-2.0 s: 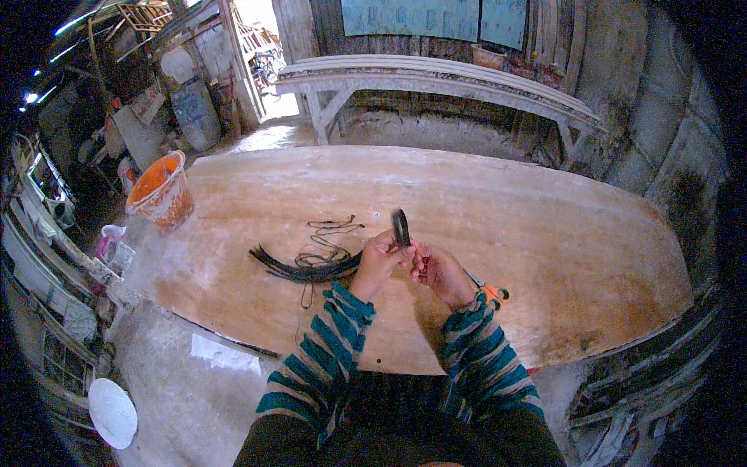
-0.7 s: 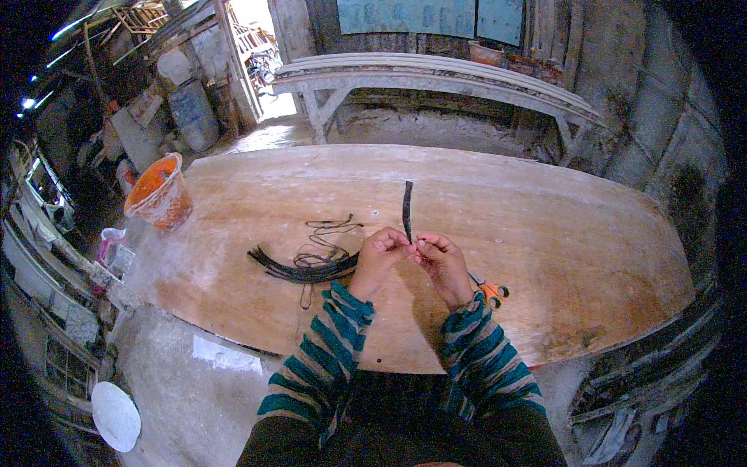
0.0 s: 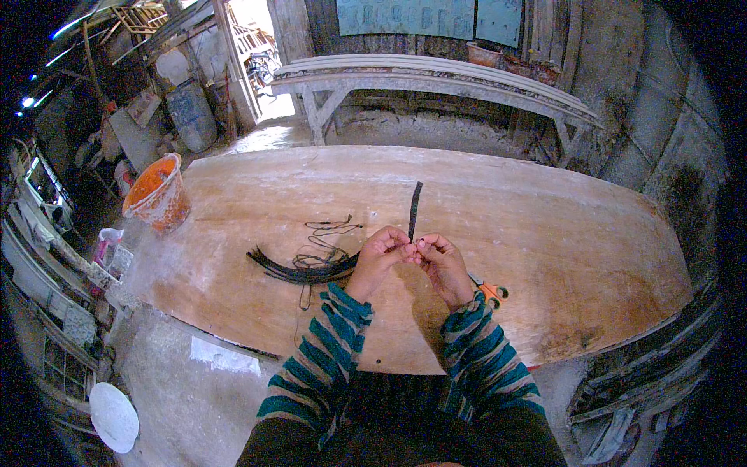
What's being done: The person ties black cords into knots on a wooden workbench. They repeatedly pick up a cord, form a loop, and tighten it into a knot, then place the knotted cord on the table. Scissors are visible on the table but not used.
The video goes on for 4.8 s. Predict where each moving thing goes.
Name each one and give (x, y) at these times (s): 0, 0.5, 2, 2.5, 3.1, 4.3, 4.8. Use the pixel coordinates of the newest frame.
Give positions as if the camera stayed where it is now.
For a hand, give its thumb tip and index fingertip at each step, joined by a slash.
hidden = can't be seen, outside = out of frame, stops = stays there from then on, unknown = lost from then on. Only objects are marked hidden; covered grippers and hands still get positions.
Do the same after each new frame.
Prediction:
black plastic cord strip: (414, 215) (415, 217) (414, 273) (421, 272) (418, 247) (419, 270) (419, 267)
left hand: (411, 247)/(406, 241) (404, 246)/(398, 235) (409, 252)/(406, 242) (411, 253)/(393, 229) (409, 249)/(389, 223) (405, 245)/(402, 242) (406, 247)/(406, 239)
right hand: (421, 243)/(420, 243) (417, 257)/(419, 256) (419, 246)/(416, 249) (420, 244)/(416, 248) (418, 244)/(417, 244) (415, 247)/(412, 250) (420, 243)/(412, 243)

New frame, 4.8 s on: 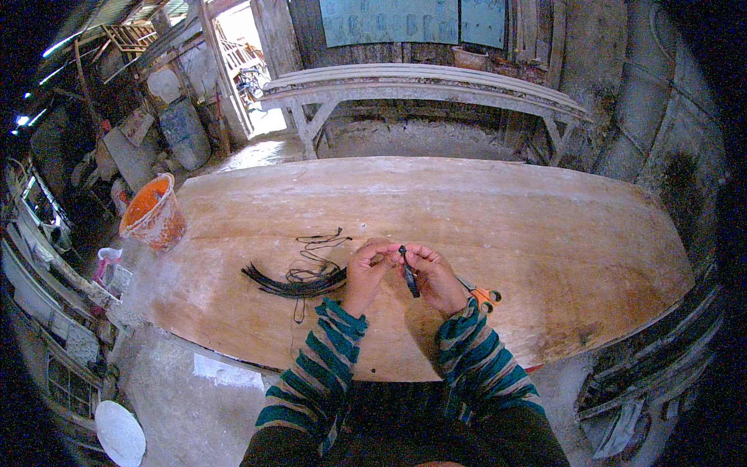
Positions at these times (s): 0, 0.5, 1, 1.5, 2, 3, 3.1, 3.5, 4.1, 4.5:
black plastic cord strip: (410, 276) (413, 276) (412, 280) (406, 281) (404, 278) (400, 263) (400, 264) (400, 261) (409, 261) (413, 262)
right hand: (409, 252)/(401, 252) (409, 255)/(406, 248) (405, 258)/(400, 255) (400, 259)/(396, 253) (401, 263)/(399, 258) (400, 263)/(406, 264) (400, 264)/(408, 266) (397, 262)/(403, 261) (402, 265)/(402, 255) (403, 264)/(409, 256)

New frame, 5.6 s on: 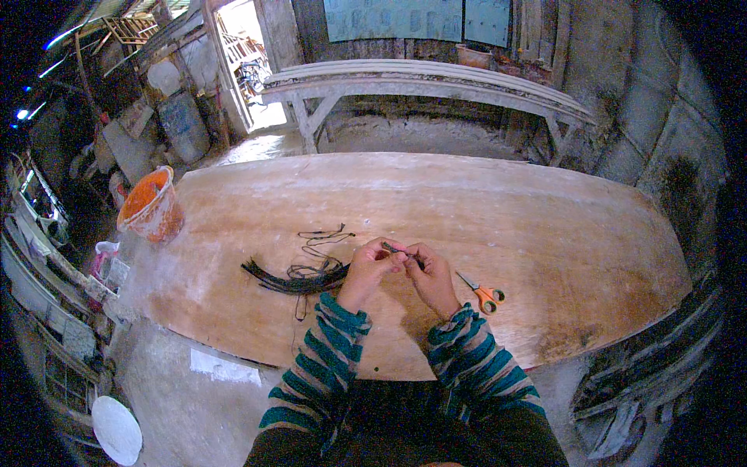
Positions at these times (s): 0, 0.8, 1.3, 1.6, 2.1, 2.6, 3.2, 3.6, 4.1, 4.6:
black plastic cord strip: (399, 251) (391, 259) (416, 248) (420, 251) (400, 241) (427, 260) (377, 249) (399, 248) (423, 244) (383, 259)
left hand: (402, 254)/(401, 248) (384, 248)/(382, 246) (409, 265)/(409, 246) (409, 271)/(409, 247) (384, 237)/(384, 233) (417, 274)/(413, 273) (365, 235)/(364, 233) (387, 250)/(391, 251) (406, 259)/(405, 252) (375, 239)/(377, 235)
right hand: (404, 257)/(401, 257) (395, 267)/(393, 266) (408, 252)/(405, 250) (427, 240)/(424, 239) (427, 244)/(417, 236) (437, 243)/(438, 230) (402, 268)/(395, 263) (413, 258)/(414, 254) (444, 233)/(444, 230) (394, 284)/(393, 279)

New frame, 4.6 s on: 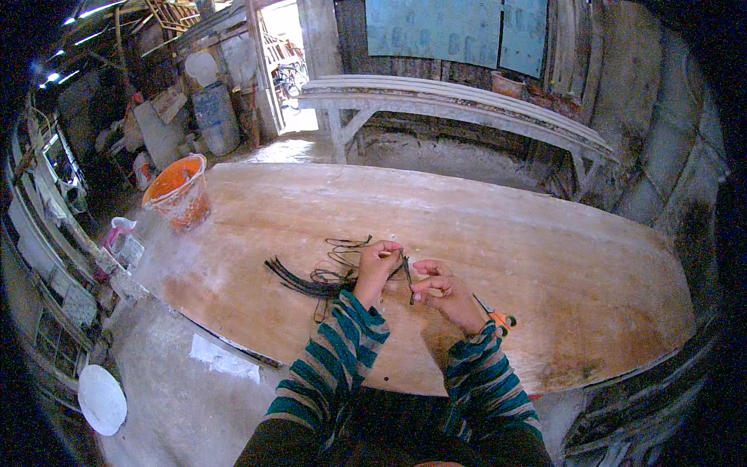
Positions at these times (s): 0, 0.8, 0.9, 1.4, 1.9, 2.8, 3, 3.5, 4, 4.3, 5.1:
black plastic cord strip: (407, 273) (443, 262) (429, 259) (421, 270) (451, 276) (413, 269) (448, 278) (434, 262) (410, 282) (440, 269) (398, 272)
left hand: (402, 253)/(403, 249) (426, 270)/(421, 270) (412, 256)/(408, 256) (413, 259)/(412, 260) (444, 298)/(437, 298) (407, 257)/(406, 257) (438, 293)/(435, 291) (417, 263)/(409, 265) (405, 256)/(405, 256) (427, 277)/(428, 278) (400, 246)/(395, 250)
right hand: (416, 298)/(416, 293) (462, 261)/(464, 256) (449, 271)/(450, 268) (427, 287)/(430, 286) (462, 258)/(465, 255) (425, 285)/(427, 283) (460, 262)/(466, 266) (456, 263)/(458, 260) (416, 302)/(415, 297) (451, 264)/(458, 267) (403, 301)/(402, 293)

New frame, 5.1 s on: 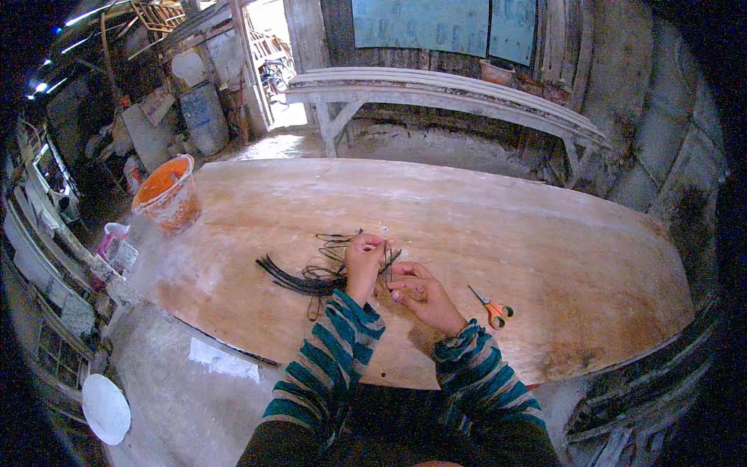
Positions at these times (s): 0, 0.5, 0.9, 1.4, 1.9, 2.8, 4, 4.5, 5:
black plastic cord strip: (389, 266) (407, 266) (450, 270) (416, 252) (393, 258) hidden hidden hidden hidden
black plastic cord strip: hidden hidden hidden hidden hidden (380, 268) (416, 267) (417, 268) (411, 268)
left hand: (390, 239)/(385, 243) (406, 258)/(405, 257) (446, 301)/(439, 298) (397, 247)/(398, 248) (376, 237)/(377, 240) (373, 284)/(369, 275) (401, 247)/(398, 247) (409, 255)/(403, 254) (407, 251)/(406, 244)
right hand: (395, 296)/(394, 288) (415, 278)/(422, 277) (452, 251)/(457, 252) (438, 259)/(439, 258) (410, 280)/(411, 283) (409, 285)/(411, 283) (419, 271)/(416, 262) (418, 271)/(415, 273) (415, 274)/(417, 266)

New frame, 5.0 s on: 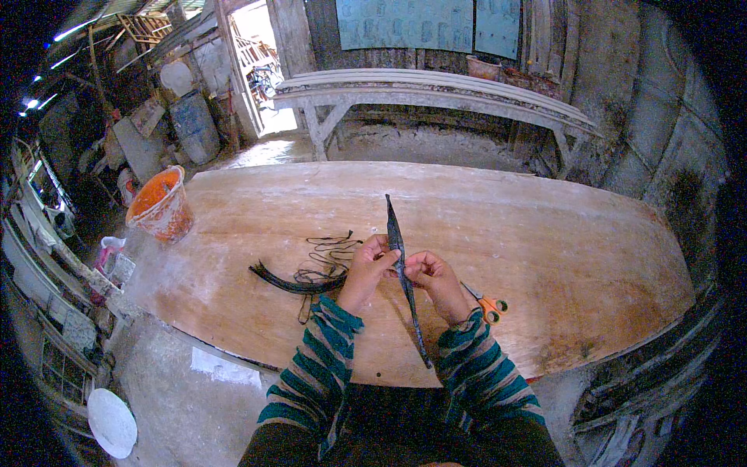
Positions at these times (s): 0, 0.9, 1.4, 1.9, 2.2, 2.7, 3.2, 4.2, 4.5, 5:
left hand: (396, 250)/(396, 243) (399, 252)/(395, 249) (405, 262)/(408, 263) (399, 253)/(400, 255) (398, 250)/(396, 254) (401, 251)/(400, 250) (398, 251)/(396, 248) (405, 261)/(403, 260) stops
right hand: (406, 272)/(408, 264) (410, 267)/(408, 274) (417, 257)/(411, 264) (408, 274)/(409, 264) (409, 272)/(410, 260) (409, 272)/(412, 263) (408, 271)/(410, 263) (413, 267)/(411, 261) stops

